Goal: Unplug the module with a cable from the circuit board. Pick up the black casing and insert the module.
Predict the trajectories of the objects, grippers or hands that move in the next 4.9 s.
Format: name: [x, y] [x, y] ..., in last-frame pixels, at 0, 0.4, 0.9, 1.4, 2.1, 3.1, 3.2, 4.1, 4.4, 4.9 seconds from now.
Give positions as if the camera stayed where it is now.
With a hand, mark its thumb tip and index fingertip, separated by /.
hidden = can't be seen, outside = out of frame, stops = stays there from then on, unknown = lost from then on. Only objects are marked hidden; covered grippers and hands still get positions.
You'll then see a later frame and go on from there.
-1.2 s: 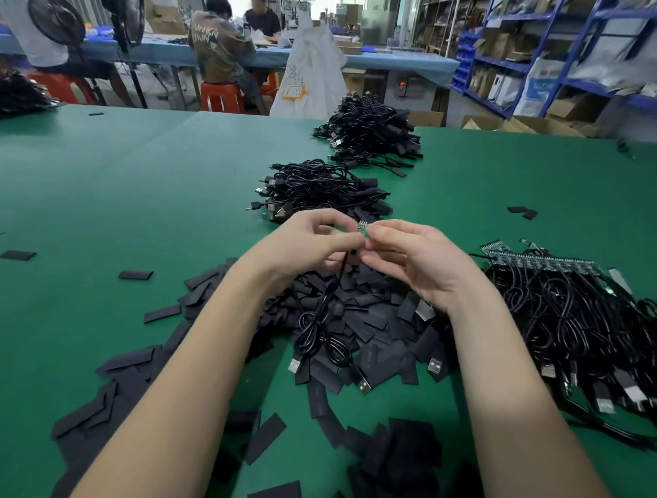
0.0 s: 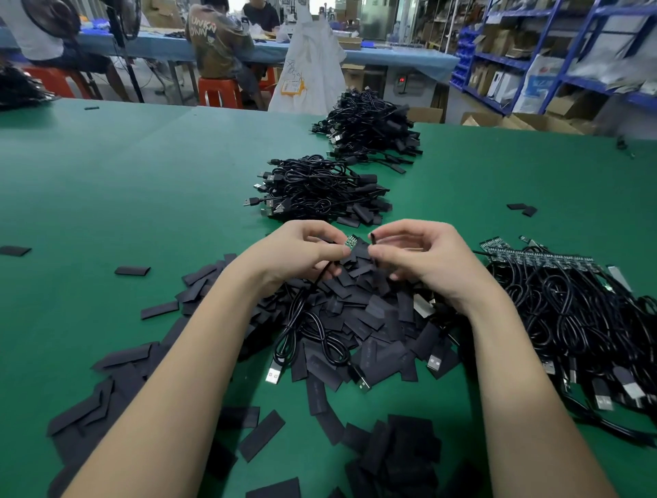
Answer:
black USB cable with small circuit module: [296, 313] [296, 313] [297, 315] [295, 318] [303, 309] [308, 304] [309, 303] [312, 299] [317, 293] [289, 286]
flat black casing sleeve: [372, 238] [384, 227] [393, 226] [391, 225] [383, 230] [384, 225] [384, 225] [376, 221] [387, 217] hidden
left hand: [350, 251]/[347, 249] [355, 251]/[352, 249] [364, 251]/[364, 251] [365, 248]/[373, 249] [363, 248]/[359, 240] [367, 243]/[360, 240] [368, 244]/[362, 239] [362, 239]/[356, 236] [359, 245]/[357, 251] [348, 221]/[348, 227]
right hand: [369, 252]/[371, 239] [382, 238]/[376, 223] [391, 233]/[386, 221] [390, 232]/[385, 218] [383, 234]/[377, 223] [383, 228]/[378, 219] [383, 228]/[377, 219] [375, 219]/[377, 200] [385, 217]/[389, 201] [411, 204]/[398, 203]

